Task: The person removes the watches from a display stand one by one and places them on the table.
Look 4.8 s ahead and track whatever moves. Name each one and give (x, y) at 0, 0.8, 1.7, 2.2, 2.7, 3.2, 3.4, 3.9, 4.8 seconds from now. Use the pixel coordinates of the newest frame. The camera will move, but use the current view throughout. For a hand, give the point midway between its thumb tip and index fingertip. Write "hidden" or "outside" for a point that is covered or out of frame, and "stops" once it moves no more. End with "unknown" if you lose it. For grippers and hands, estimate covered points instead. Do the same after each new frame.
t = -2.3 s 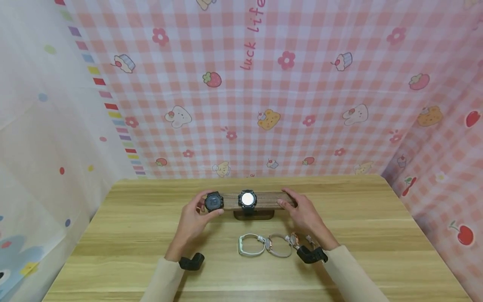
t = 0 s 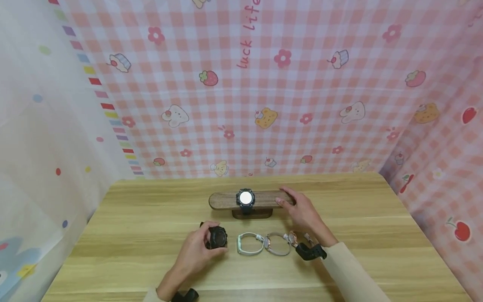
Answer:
black sports watch with a notched bezel: (246, 198) (246, 198) (246, 198) (246, 198) (246, 198) (245, 199) (245, 199) (243, 198) (230, 198)
left hand: (223, 234) (229, 238) (231, 236) (230, 213) (239, 195) (247, 194) (248, 196) (247, 197) (233, 196)

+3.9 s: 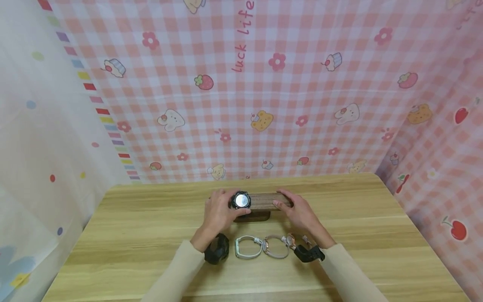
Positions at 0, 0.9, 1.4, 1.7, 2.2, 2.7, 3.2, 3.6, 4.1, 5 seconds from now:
black sports watch with a notched bezel: (241, 200) (227, 201) (216, 202) (211, 202) (198, 205) (191, 213) (186, 225) (184, 234) (185, 243) (188, 246)
left hand: (244, 199) (230, 199) (219, 198) (215, 199) (203, 201) (196, 209) (193, 219) (191, 228) (193, 238) (197, 241)

